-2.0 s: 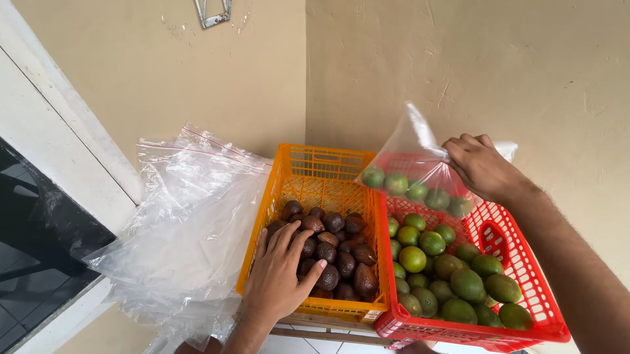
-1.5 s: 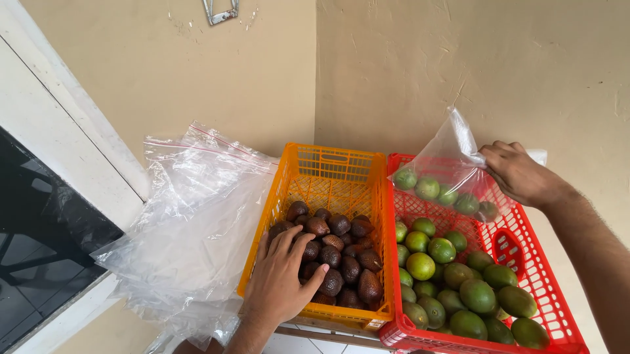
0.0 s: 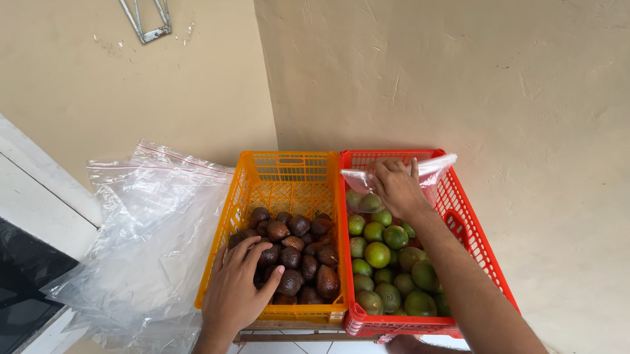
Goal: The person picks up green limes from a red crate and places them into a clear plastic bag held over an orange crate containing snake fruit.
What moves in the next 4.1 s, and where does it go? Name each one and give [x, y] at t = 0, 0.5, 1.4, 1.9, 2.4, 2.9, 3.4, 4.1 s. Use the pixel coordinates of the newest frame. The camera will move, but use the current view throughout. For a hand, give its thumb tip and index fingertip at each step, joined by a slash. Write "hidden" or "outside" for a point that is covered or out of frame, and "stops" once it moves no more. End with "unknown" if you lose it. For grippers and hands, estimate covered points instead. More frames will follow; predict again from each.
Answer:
clear zip bag filled with limes: [384, 185] [398, 191] [392, 182] [394, 183] [394, 183] [403, 180] stops
clear zip bag: hidden hidden hidden hidden [147, 252] [273, 222] [290, 264] [295, 216]
left hand: [280, 268]/[271, 247] [280, 268]/[270, 248] [276, 267]/[267, 250] [215, 259]/[224, 246] [130, 252]/[142, 251] [193, 253]/[211, 245] [213, 271]/[227, 254] [312, 243]/[317, 236]
right hand: [371, 176]/[371, 174] [372, 176]/[387, 192] [379, 185]/[380, 173] [383, 182]/[380, 177] [379, 187]/[377, 182] [376, 173]/[368, 171] [349, 213]/[345, 190] [365, 205]/[364, 168]

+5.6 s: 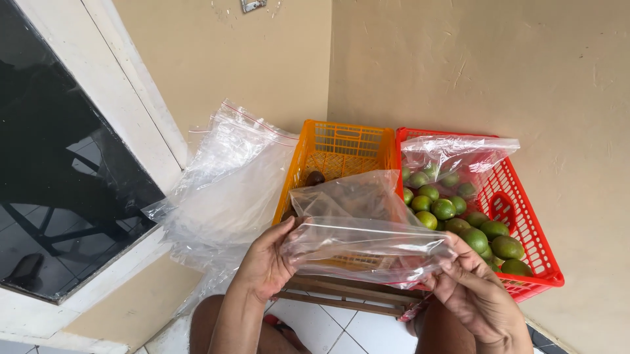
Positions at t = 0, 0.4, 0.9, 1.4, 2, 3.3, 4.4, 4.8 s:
clear zip bag: [362, 226] [373, 212] [369, 199] [359, 203] [354, 181] [352, 199] [354, 202] [351, 204]
left hand: [293, 221]/[308, 220] [290, 213]/[295, 192] [299, 215]/[293, 189] [311, 210]/[310, 204] [307, 214]/[299, 197] [297, 223]/[300, 213] [287, 216]/[294, 210] [281, 212]/[289, 211]
right hand: [445, 266]/[443, 235] [450, 252]/[454, 228] [448, 220]/[443, 202] [405, 231]/[407, 193] [404, 225]/[393, 196] [411, 229]/[405, 223] [433, 222]/[424, 226] [422, 222]/[418, 216]

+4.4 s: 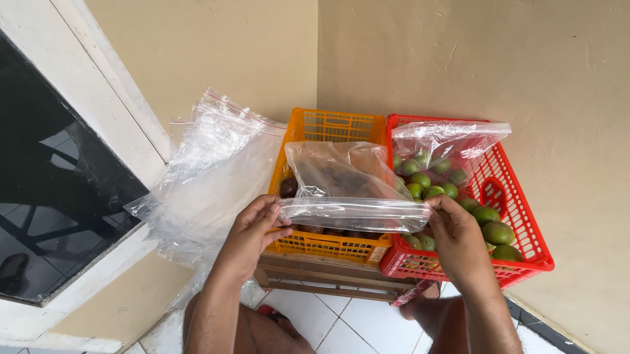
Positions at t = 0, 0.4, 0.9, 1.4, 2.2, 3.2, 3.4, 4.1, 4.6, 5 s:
clear zip bag: [346, 192] [343, 194] [343, 201] [361, 187] [345, 194] [346, 185] [348, 185] [340, 194] [342, 200] [337, 186]
left hand: [277, 208]/[284, 202] [271, 204]/[280, 202] [291, 224]/[281, 208] [280, 202]/[277, 189] [307, 222]/[301, 216] [284, 204]/[291, 192] [284, 191]/[287, 190] [299, 231]/[289, 207] [307, 218]/[312, 215] [294, 217]/[292, 205]
right hand: [427, 210]/[418, 214] [416, 211]/[411, 204] [388, 226]/[394, 190] [454, 189]/[443, 146] [400, 219]/[393, 210] [402, 215]/[415, 206] [404, 209]/[418, 206] [404, 207]/[405, 193] [394, 226]/[383, 204] [383, 211]/[380, 198]

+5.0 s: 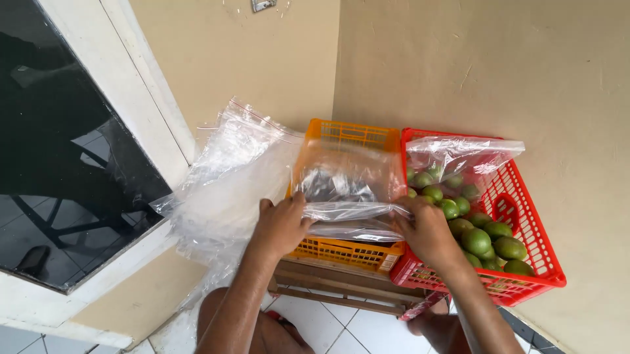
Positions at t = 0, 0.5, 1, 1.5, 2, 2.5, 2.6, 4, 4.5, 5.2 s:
clear zip bag: [349, 192] [354, 189] [349, 197] [351, 216] [355, 188] [354, 203] [356, 203] [355, 194] [355, 206] [356, 190]
left hand: [308, 220]/[306, 208] [303, 217]/[301, 210] [309, 214]/[308, 205] [297, 201]/[304, 197] [308, 211]/[302, 187] [280, 199]/[286, 183] [287, 204]/[290, 185] [312, 215]/[315, 199] [309, 209]/[312, 208] [298, 204]/[299, 178]
right hand: [393, 216]/[391, 204] [411, 202]/[402, 190] [399, 204]/[397, 199] [406, 212]/[401, 197] [415, 218]/[433, 201] [437, 187]/[429, 183] [431, 187]/[427, 183] [399, 216]/[401, 204] [396, 209]/[388, 209] [420, 216]/[437, 194]

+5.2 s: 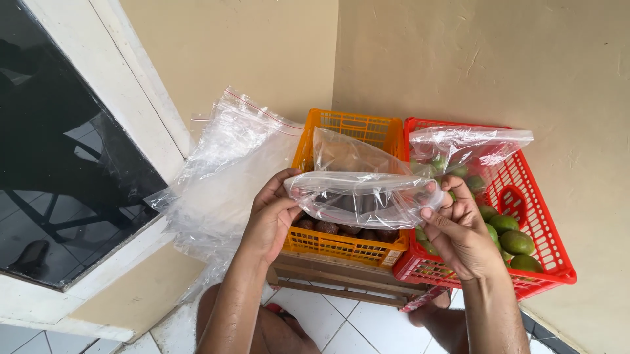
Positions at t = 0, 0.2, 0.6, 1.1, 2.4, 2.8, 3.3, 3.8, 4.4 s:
clear zip bag: [360, 185] [361, 192] [370, 211] [363, 212] [360, 181] [358, 172] [353, 143] [353, 142] [369, 175]
left hand: [299, 200]/[300, 171] [300, 201]/[307, 184] [297, 206]/[312, 191] [323, 213]/[308, 234] [316, 190]/[327, 157] [335, 175]/[348, 153] [323, 133]/[329, 117] [326, 154]/[330, 120] [331, 176]/[339, 154]
right hand: [427, 213]/[445, 191] [423, 211]/[442, 193] [444, 218]/[445, 191] [397, 235]/[399, 188] [401, 196]/[386, 160] [383, 199]/[378, 152] [380, 160]/[372, 139] [381, 164]/[376, 127] [463, 158]/[451, 150]

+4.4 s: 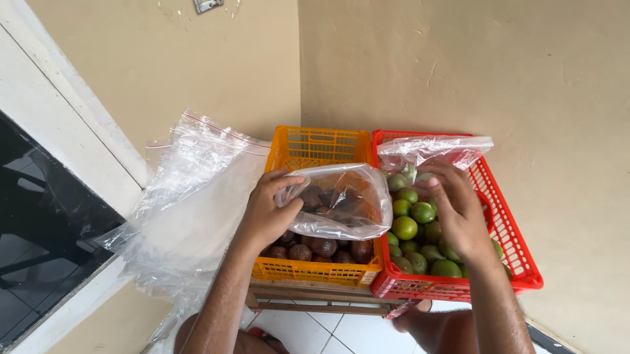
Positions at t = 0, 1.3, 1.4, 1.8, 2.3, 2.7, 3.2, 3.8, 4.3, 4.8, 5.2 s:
clear zip bag: [337, 201] [359, 226] [359, 227] [356, 226] [338, 224] [329, 230] [332, 233] [332, 232] [334, 229] stops
green lime: [421, 212] [421, 215] [421, 214] [443, 183] [307, 224] [308, 227] [303, 225] [310, 223] [303, 218] [300, 226] [301, 225]
left hand: [297, 204]/[305, 179] [321, 220]/[327, 198] [321, 222]/[326, 200] [312, 221]/[319, 199] [285, 214]/[302, 189] [284, 221]/[282, 197] [286, 221]/[289, 200] [281, 222]/[290, 194] [284, 228]/[285, 197] [280, 222]/[280, 196] [281, 220]/[281, 195]
right hand: [427, 180]/[416, 170] [419, 232]/[418, 207] [420, 229]/[418, 205] [437, 194]/[458, 166] [310, 237]/[305, 214] [314, 238]/[306, 213] [304, 231]/[299, 214] [318, 221]/[311, 207] [306, 233]/[303, 207] [318, 226]/[313, 204] [426, 221]/[419, 208]

